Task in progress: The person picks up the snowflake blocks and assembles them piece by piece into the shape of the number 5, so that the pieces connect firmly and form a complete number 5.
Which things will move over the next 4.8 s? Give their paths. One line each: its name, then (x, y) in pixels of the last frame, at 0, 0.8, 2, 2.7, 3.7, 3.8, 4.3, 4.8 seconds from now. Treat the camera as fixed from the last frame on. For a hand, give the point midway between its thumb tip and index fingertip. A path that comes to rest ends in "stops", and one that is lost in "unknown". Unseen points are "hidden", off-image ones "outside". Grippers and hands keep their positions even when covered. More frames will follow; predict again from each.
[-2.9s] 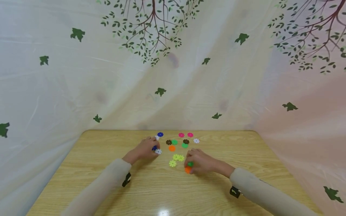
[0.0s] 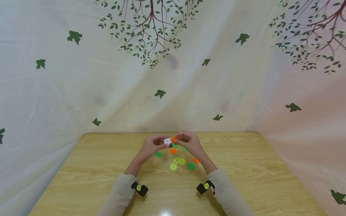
white snowflake block: (168, 141) (168, 141) (163, 141) (163, 140) (161, 137) (162, 137) (162, 139) (162, 141)
orange snowflake block: (174, 140) (173, 140) (168, 142) (168, 142) (166, 138) (166, 138) stops
green snowflake block: (191, 166) (191, 166) (191, 166) (190, 165) (175, 136) (174, 137) stops
left hand: (169, 141) (170, 141) (165, 142) (165, 141) (164, 136) (164, 136) (165, 138) (165, 140)
right hand: (174, 140) (175, 141) (188, 162) (191, 164) (176, 135) (175, 136) stops

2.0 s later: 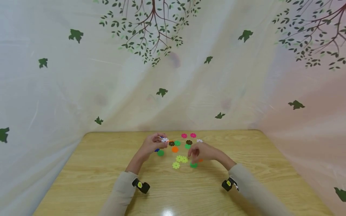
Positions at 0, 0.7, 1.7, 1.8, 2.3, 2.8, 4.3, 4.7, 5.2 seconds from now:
green snowflake block: (194, 165) (193, 163) (177, 135) (177, 136) (175, 137) (175, 138) (172, 139) stops
right hand: (191, 160) (194, 162) (178, 134) (177, 134) (176, 136) (175, 136) (176, 142) (180, 154) (179, 159)

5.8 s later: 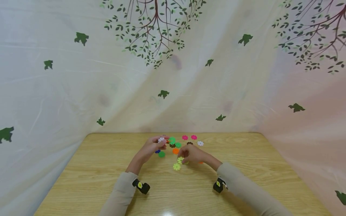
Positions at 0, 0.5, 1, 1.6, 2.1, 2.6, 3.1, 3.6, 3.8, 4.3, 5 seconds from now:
white snowflake block: (162, 140) (162, 141) (163, 137) (164, 134) (164, 133) (164, 132) (161, 136) (160, 136) (160, 136) (161, 138) (159, 139)
orange snowflake block: (168, 141) (168, 141) (168, 138) (169, 135) (170, 134) (170, 134) (166, 136) hidden hidden hidden (164, 140)
green snowflake block: (172, 140) (173, 140) (173, 136) (174, 133) (175, 133) (175, 133) (172, 134) (170, 137) (170, 137) (171, 139) (170, 141)
yellow snowflake block: (181, 160) (180, 156) (181, 141) (181, 130) (182, 130) (181, 130) (177, 133) (175, 136) (175, 136) (174, 139) (175, 141)
left hand: (168, 140) (168, 140) (169, 136) (170, 133) (171, 132) (171, 131) (173, 134) (170, 137) (171, 137) (172, 140) (170, 141)
right hand: (181, 160) (181, 154) (182, 139) (182, 130) (182, 129) (181, 130) (178, 133) (176, 136) (177, 136) (176, 140) (181, 146)

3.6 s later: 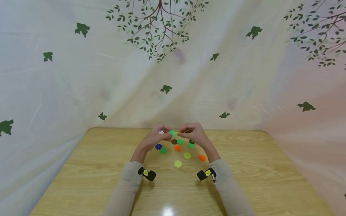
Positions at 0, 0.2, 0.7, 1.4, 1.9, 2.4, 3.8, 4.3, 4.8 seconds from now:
yellow snowflake block: (177, 133) (177, 133) (176, 136) (177, 138) (175, 140) (174, 139) stops
yellow snowflake block: (187, 156) (187, 156) (187, 156) (187, 156) (187, 156) (187, 156) (181, 136) stops
right hand: (178, 133) (179, 133) (178, 136) (183, 143) (188, 155) (188, 157) (183, 135) stops

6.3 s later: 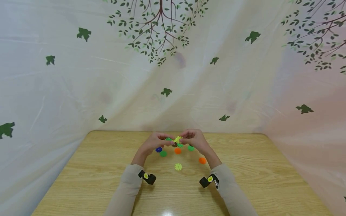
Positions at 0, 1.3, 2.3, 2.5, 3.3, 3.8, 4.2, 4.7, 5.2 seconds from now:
white snowflake block: hidden (160, 150) (164, 148) (165, 147) (167, 146) (168, 146) stops
yellow snowflake block: (174, 140) hidden (173, 134) (172, 133) (174, 131) stops
yellow snowflake block: (178, 139) (179, 138) (175, 129) (174, 127) (175, 126) (174, 125) stops
yellow snowflake block: (178, 167) (178, 167) (178, 167) (178, 167) (178, 167) (180, 164) (181, 158) (180, 145) (178, 144)
right hand: (180, 138) (180, 136) (182, 139) (182, 148) (179, 166) (181, 164) (182, 157) (180, 145) (179, 144)

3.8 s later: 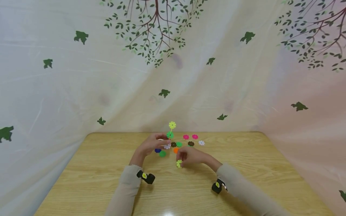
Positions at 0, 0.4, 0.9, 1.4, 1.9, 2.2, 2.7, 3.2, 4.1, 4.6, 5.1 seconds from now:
yellow snowflake block: (179, 163) (180, 158) (178, 145) (176, 144) stops
right hand: (180, 163) (180, 157) (178, 144) stops

